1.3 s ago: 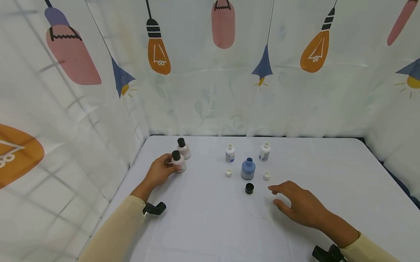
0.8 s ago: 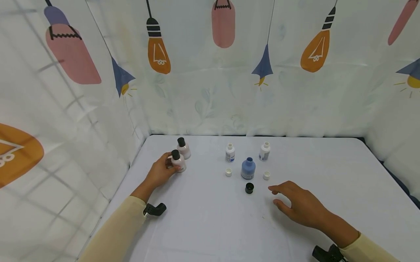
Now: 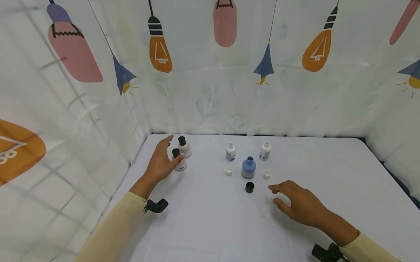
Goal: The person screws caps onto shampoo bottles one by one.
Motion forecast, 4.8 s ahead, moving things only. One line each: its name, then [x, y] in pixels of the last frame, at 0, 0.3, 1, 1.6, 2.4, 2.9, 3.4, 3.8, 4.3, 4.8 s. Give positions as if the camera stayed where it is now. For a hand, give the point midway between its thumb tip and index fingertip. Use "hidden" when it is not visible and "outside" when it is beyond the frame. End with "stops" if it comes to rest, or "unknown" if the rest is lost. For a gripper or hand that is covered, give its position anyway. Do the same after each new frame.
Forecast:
left hand: [170, 146] [178, 146] [209, 162] [218, 168] [227, 169] [234, 169] [237, 168] [240, 166] [243, 167] [245, 167]

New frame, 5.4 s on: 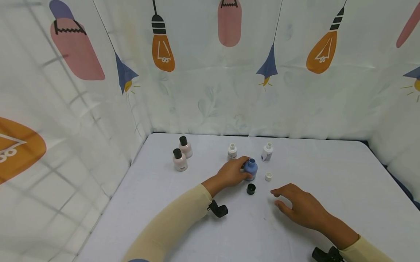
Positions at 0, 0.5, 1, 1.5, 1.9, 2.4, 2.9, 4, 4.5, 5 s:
blue shampoo bottle: [251, 170] [251, 170] [251, 178] [246, 188] [245, 198] [244, 203] stops
left hand: [247, 169] [247, 169] [247, 178] [242, 189] [241, 198] [240, 204] stops
right hand: [269, 202] [268, 201] [267, 200] [267, 199] [265, 198] [261, 195] [254, 194] [247, 192] [250, 191] [254, 188]

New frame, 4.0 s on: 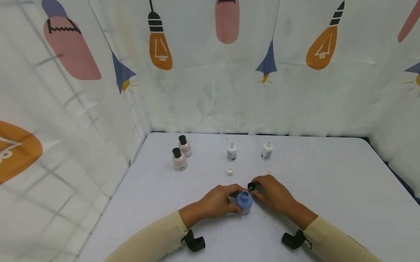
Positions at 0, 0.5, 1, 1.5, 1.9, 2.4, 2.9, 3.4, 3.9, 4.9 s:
black bottle cap: [251, 187] [255, 186] [258, 185] [263, 184] [265, 182] [265, 180] [263, 181] [262, 182] [261, 184] [249, 192]
right hand: [247, 191] [250, 190] [254, 186] [259, 188] [261, 186] [260, 183] [261, 183] [261, 185] [258, 187] [246, 195]

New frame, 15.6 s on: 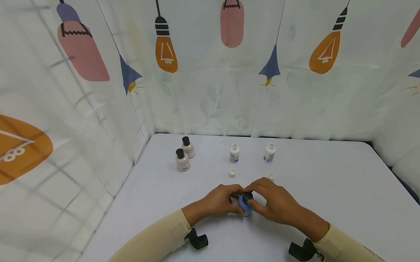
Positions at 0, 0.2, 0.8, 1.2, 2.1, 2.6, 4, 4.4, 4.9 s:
blue shampoo bottle: [245, 205] [246, 205] [246, 205] [246, 205] [246, 205] [246, 204] [221, 184] [212, 179] [204, 176]
black bottle cap: [247, 196] [248, 196] [248, 196] [248, 196] [247, 196] [247, 196] [219, 175] [211, 170] [202, 168]
left hand: [241, 207] [240, 207] [241, 207] [241, 207] [242, 205] [242, 205] [214, 183] [206, 180] [198, 177]
right hand: [241, 199] [241, 199] [241, 200] [241, 200] [241, 199] [251, 197] [265, 196] stops

